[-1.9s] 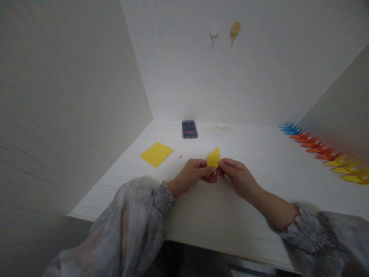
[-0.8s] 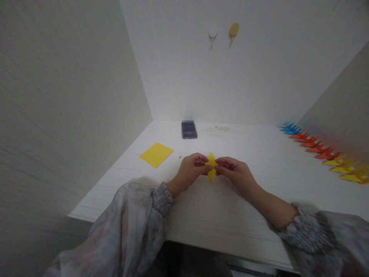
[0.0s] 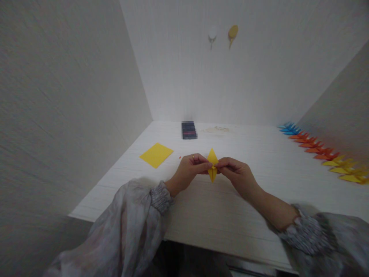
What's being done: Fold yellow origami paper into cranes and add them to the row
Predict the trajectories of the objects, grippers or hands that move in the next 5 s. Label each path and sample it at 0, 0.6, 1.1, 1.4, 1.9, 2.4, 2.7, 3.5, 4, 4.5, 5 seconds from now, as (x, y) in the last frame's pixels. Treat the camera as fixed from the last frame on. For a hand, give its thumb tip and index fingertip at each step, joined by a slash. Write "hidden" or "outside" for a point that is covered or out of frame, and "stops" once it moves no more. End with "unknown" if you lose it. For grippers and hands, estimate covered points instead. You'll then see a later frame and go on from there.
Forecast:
partly folded yellow origami crane: (212, 165) (213, 164) (212, 165) (210, 167) (206, 162) (209, 166) (207, 166) (203, 163) (202, 162) (200, 161) (203, 162)
left hand: (212, 165)/(208, 164) (214, 168)/(204, 158) (212, 164)/(199, 157) (216, 172)/(205, 161) (213, 166)/(212, 165) (215, 166)/(216, 167) (213, 163)/(211, 167) (211, 161)/(209, 164) (208, 159)/(207, 163) (205, 157)/(202, 159) (210, 160)/(208, 164)
right hand: (218, 168)/(216, 168) (215, 166)/(216, 167) (215, 165)/(215, 170) (213, 167)/(214, 172) (211, 169)/(211, 173) (214, 167)/(213, 174) (212, 168)/(213, 176) (210, 170)/(211, 178) (212, 170)/(215, 178) (216, 168)/(217, 176) (210, 172)/(211, 178)

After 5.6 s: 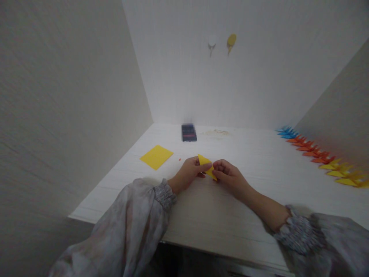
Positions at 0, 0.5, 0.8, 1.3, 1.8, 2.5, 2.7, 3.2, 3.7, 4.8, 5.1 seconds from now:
partly folded yellow origami crane: (208, 166) (210, 164) (209, 166) (209, 167) (210, 166) (212, 165) (213, 164) (215, 160) (213, 160) (211, 164) (213, 167)
left hand: (213, 164)/(211, 166) (212, 163)/(207, 153) (208, 161)/(202, 152) (209, 163)/(203, 159) (210, 166)/(206, 160) (211, 167)/(209, 161) (212, 169)/(209, 159) (211, 164)/(208, 162) (214, 166)/(206, 157) (213, 167)/(208, 154) (214, 169)/(205, 157)
right hand: (212, 170)/(213, 169) (213, 169)/(215, 169) (212, 170)/(215, 171) (215, 170)/(214, 165) (218, 166)/(215, 162) (217, 170)/(215, 163) (217, 170)/(217, 156) (223, 162)/(223, 152) (218, 165)/(221, 151) (218, 165)/(218, 157) (219, 164)/(221, 156)

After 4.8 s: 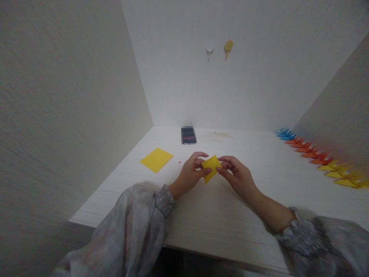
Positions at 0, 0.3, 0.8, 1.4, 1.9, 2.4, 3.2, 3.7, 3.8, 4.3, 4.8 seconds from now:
partly folded yellow origami crane: (211, 167) (212, 170) (213, 172) (212, 171) (213, 170) (212, 169) (215, 167) (216, 169) (216, 169) stops
right hand: (218, 169)/(218, 160) (219, 168)/(220, 159) (219, 168)/(221, 159) (220, 168)/(218, 161) (221, 167)/(217, 161) (217, 171)/(220, 168) (217, 174)/(209, 168) (219, 174)/(209, 170) (219, 174)/(209, 170) (219, 177)/(212, 169) (219, 182)/(213, 172)

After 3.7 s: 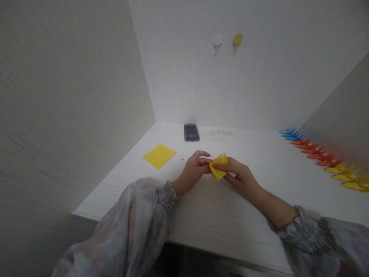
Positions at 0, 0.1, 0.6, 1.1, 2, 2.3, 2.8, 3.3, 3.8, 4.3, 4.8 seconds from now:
left hand: (217, 167)/(209, 157) (216, 167)/(209, 157) (213, 162)/(212, 158) (217, 164)/(213, 161) (217, 166)/(212, 161) (214, 163)/(210, 159) (217, 169)/(210, 158) (215, 167)/(210, 158) (214, 165)/(212, 160) (211, 161)/(206, 155) (218, 170)/(212, 157)
right hand: (221, 172)/(212, 168) (222, 172)/(212, 168) (222, 175)/(215, 167) (222, 180)/(216, 170) (224, 175)/(219, 172) (219, 166)/(225, 159) (218, 167)/(218, 164) (217, 168)/(217, 165) (217, 167)/(219, 164) (219, 167)/(220, 163) (217, 168)/(218, 165)

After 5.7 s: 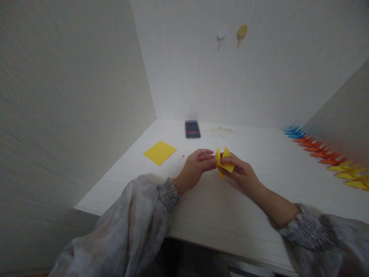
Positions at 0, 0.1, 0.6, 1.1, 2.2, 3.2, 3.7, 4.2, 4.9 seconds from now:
right hand: (221, 169)/(219, 164) (222, 170)/(219, 164) (226, 175)/(220, 168) (218, 166)/(219, 168) (218, 163)/(218, 165) stops

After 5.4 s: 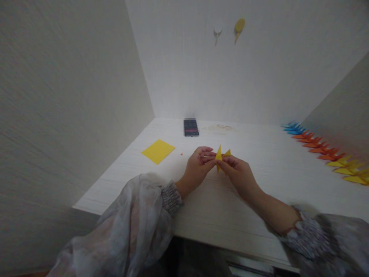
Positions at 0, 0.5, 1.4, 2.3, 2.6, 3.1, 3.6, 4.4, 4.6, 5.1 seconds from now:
partly folded yellow origami crane: (220, 157) (219, 160) (219, 158) (223, 169) (222, 170) (222, 173) (223, 174) stops
left hand: (219, 161)/(212, 151) (218, 161)/(211, 151) (216, 158)/(215, 158) (219, 167)/(217, 164) (222, 166)/(220, 165) (222, 168)/(220, 167) (223, 170)/(221, 168) (224, 172)/(222, 171) stops
right hand: (218, 160)/(217, 164) (220, 160)/(220, 164) (219, 161)/(220, 162) (222, 156)/(221, 162) (220, 158)/(218, 160) (221, 158)/(218, 161) (221, 159)/(218, 162) (223, 159)/(220, 164) (229, 154)/(223, 157) (220, 162)/(221, 160)

